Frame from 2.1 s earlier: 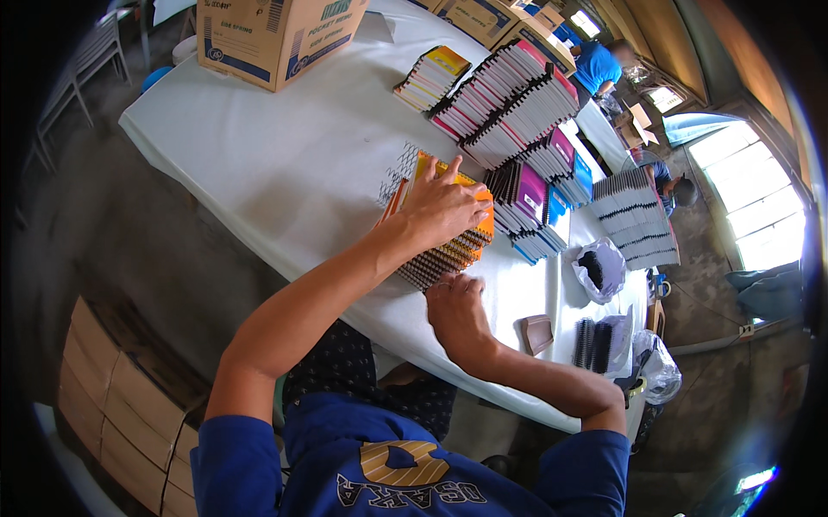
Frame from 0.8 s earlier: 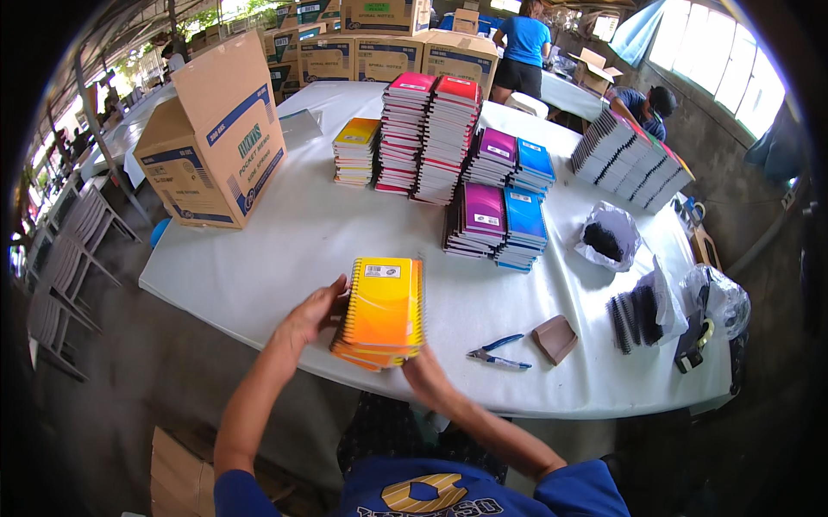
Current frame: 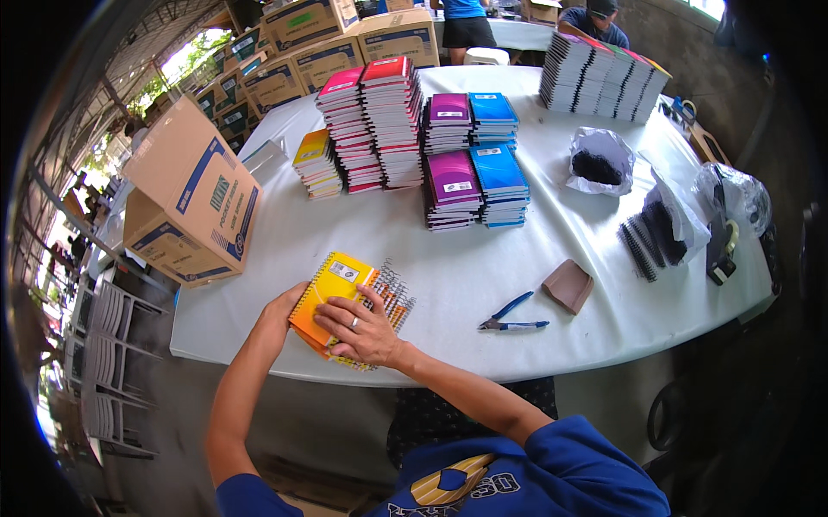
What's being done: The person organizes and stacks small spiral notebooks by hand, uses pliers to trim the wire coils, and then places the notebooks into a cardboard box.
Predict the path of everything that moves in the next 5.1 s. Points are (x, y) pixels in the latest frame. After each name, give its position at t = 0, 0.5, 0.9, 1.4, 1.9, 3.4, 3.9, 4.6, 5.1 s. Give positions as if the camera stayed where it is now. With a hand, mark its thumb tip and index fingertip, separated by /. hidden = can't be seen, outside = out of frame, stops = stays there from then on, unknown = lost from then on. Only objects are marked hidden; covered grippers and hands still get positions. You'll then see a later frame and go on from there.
stack of yellow-orange spiral notebooks: (347, 308) (349, 311) (342, 314) (370, 313) (369, 318) (370, 323) stops
blue-handled pliers: (508, 317) (508, 317) (508, 317) (508, 317) (496, 313) (404, 342) stops
left hand: (320, 280)/(344, 300) (327, 212)/(336, 226) (316, 265)/(321, 287) (341, 281)/(353, 285) (404, 286)/(412, 249) (409, 299)/(443, 270) (413, 300)/(446, 269) (408, 302)/(448, 273) (412, 309)/(453, 277)
right hand: (325, 355)/(316, 317) (475, 318)/(476, 307) (403, 353)/(395, 340) (417, 364)/(409, 342) (512, 322)/(508, 304) (426, 308)/(392, 352) (423, 319)/(387, 360) (421, 318)/(387, 361) (426, 319)/(396, 360)

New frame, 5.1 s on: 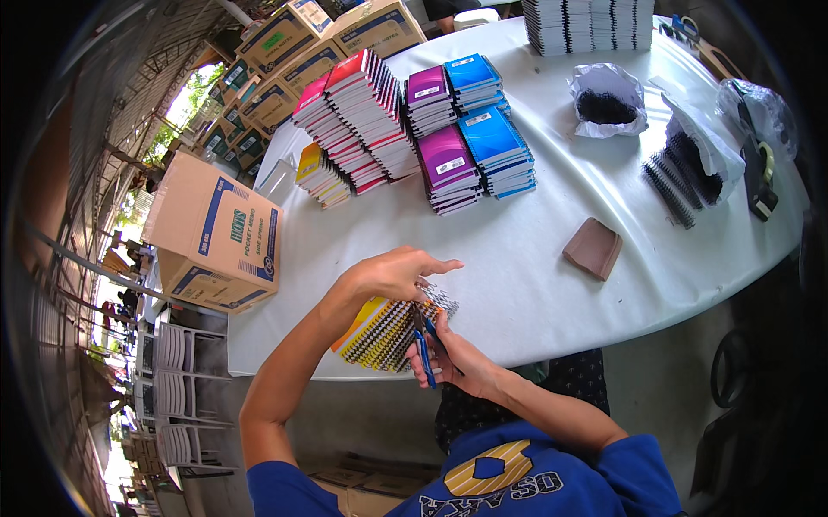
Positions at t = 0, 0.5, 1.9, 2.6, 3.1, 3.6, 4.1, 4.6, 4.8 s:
blue-handled pliers: (423, 341) (428, 342) (437, 342) (444, 338) (449, 337) (453, 347) stops
left hand: (426, 302)/(464, 261) (424, 297)/(465, 261) (432, 305)/(469, 279) (435, 304)/(471, 276) (438, 301)/(475, 276) (438, 306)/(475, 281) (437, 305)/(477, 277) (440, 307)/(470, 279) (441, 304)/(467, 278)
right hand: (441, 310)/(417, 355) (449, 312)/(421, 356) (453, 314)/(427, 358) (456, 314)/(435, 357) (464, 308)/(440, 349) (466, 315)/(441, 357) (465, 321)/(444, 364) stops

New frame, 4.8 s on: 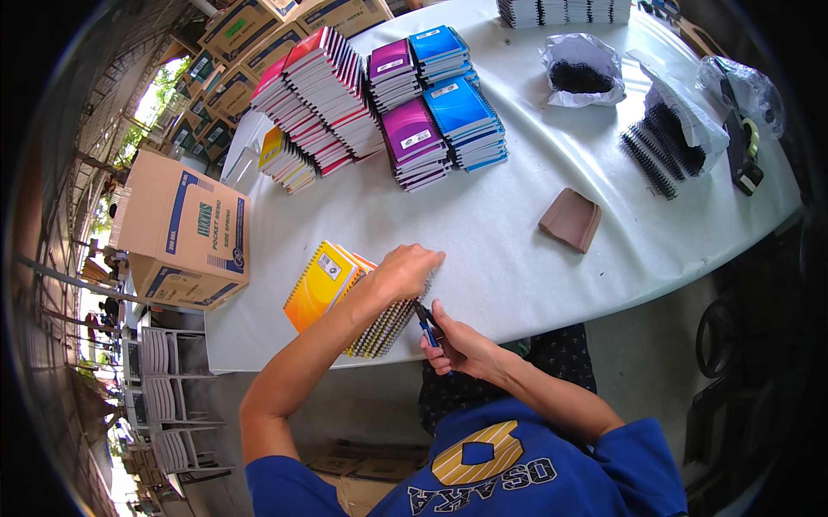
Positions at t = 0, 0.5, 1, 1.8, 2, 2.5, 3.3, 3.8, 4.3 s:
stack of yellow-orange spiral notebooks: (354, 300) (353, 300) (353, 299) (353, 299) (348, 301) (352, 295) (357, 301) (362, 293) (362, 272)
blue-handled pliers: (428, 328) (429, 331) (431, 323) (494, 263) (524, 254) (524, 254) (524, 254) (493, 256) (473, 287)
bunch of wire coil offcuts: hidden hidden hidden (451, 270) (439, 270) (456, 281) (594, 56) hidden hidden
left hand: (412, 285)/(439, 256) (416, 280)/(444, 256) (422, 278)/(449, 256) (437, 277)/(460, 249) (429, 244)/(443, 203) (329, 338)/(318, 307) (358, 383)/(324, 370) (395, 345)/(344, 335) (376, 331)/(333, 311)
right hand: (437, 298)/(424, 344) (440, 296)/(420, 342) (441, 296)/(426, 339) (481, 283)/(510, 275) (461, 304)/(442, 246) (461, 291)/(455, 282) (586, 62)/(582, 51) (521, 267)/(516, 259) (519, 274)/(506, 261)

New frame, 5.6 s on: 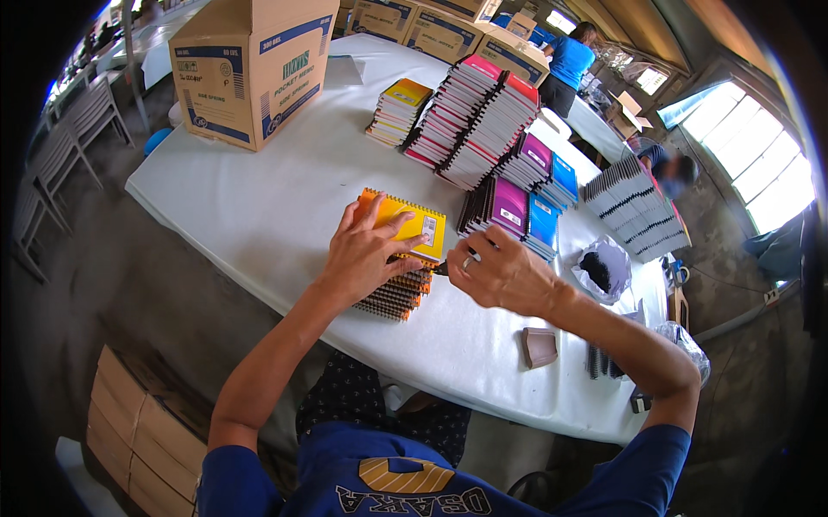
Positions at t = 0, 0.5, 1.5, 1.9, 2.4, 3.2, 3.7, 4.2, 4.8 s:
blue-handled pliers: (446, 268) (437, 273) (430, 290) (445, 297) (457, 273) (433, 295) (424, 298) (421, 300) (421, 307)
left hand: (418, 268)/(419, 240) (418, 275)/(421, 240) (410, 286)/(427, 240) (405, 285)/(425, 239) stops
right hand: (474, 274)/(471, 264) (468, 274)/(455, 262) (469, 285)/(457, 272) (472, 304)/(466, 293) (459, 289)/(449, 282) (471, 309)/(467, 294) (462, 310)/(463, 300) (453, 312)/(449, 304) (457, 320)/(452, 310)

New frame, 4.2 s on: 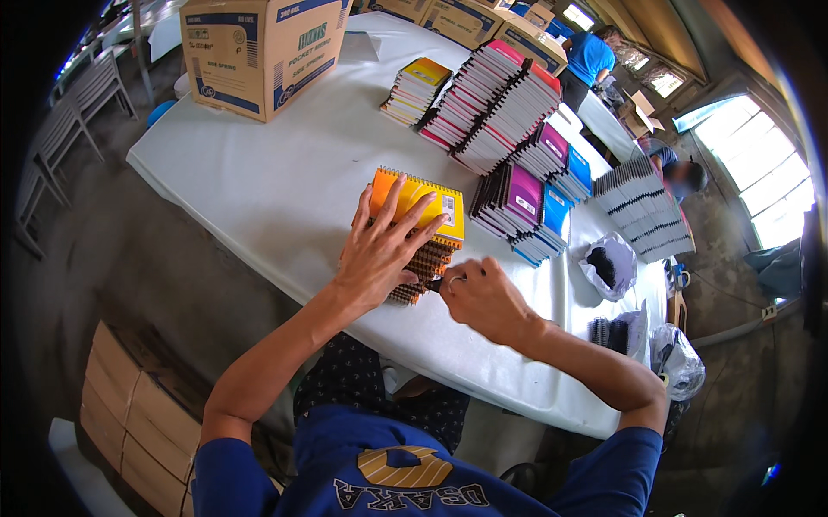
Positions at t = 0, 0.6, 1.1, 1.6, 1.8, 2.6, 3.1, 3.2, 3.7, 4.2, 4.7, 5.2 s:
blue-handled pliers: (437, 284) (437, 291) (453, 274) (451, 269) (437, 279) (436, 276) (444, 274) (443, 278) (419, 299) (430, 293) (441, 285) (433, 293)
right hand: (464, 298)/(461, 289) (467, 306)/(463, 296) (456, 298)/(446, 291) (454, 293)/(443, 287) (457, 297)/(454, 293) (447, 302)/(438, 295) (451, 301)/(441, 288) (451, 300)/(437, 290) (443, 308)/(439, 298) (452, 305)/(444, 298) (456, 302)/(440, 297) (436, 302)/(440, 302)

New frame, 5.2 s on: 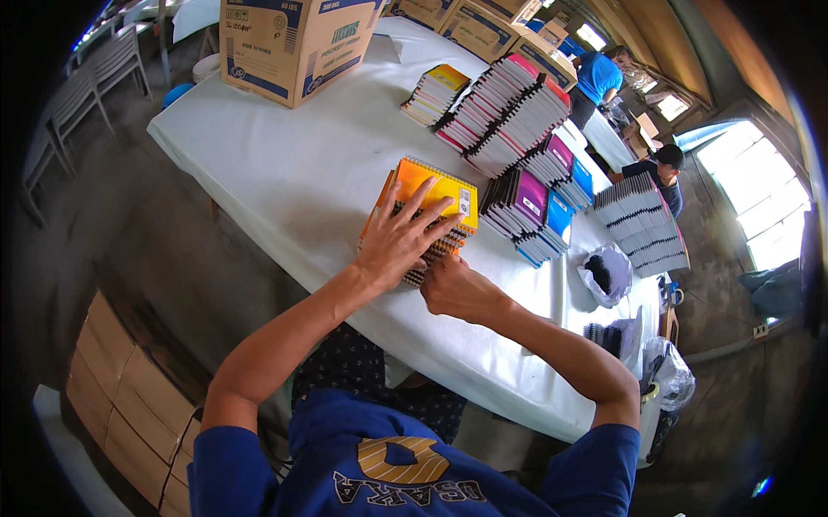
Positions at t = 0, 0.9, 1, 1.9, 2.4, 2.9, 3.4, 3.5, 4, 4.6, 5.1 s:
blue-handled pliers: (446, 278) (433, 290) (432, 290) (482, 326) stops
left hand: (421, 265)/(462, 218) (420, 264)/(460, 214) (421, 264)/(461, 214) (415, 258)/(459, 211) (415, 260)/(458, 213) (407, 257)/(442, 206) (414, 265)/(416, 209) (397, 266)/(365, 214) (358, 195)/(365, 218) (395, 176)/(401, 204) (391, 188)/(393, 212)
right hand: (447, 288)/(450, 289) (447, 301)/(448, 295) (447, 303)/(449, 298) (446, 366)/(449, 354) (462, 350)/(472, 337) (414, 395)/(409, 382) (501, 186)/(465, 192) (479, 175)/(437, 188) (456, 202)/(425, 207) (465, 200)/(428, 202) (475, 229)/(432, 255)

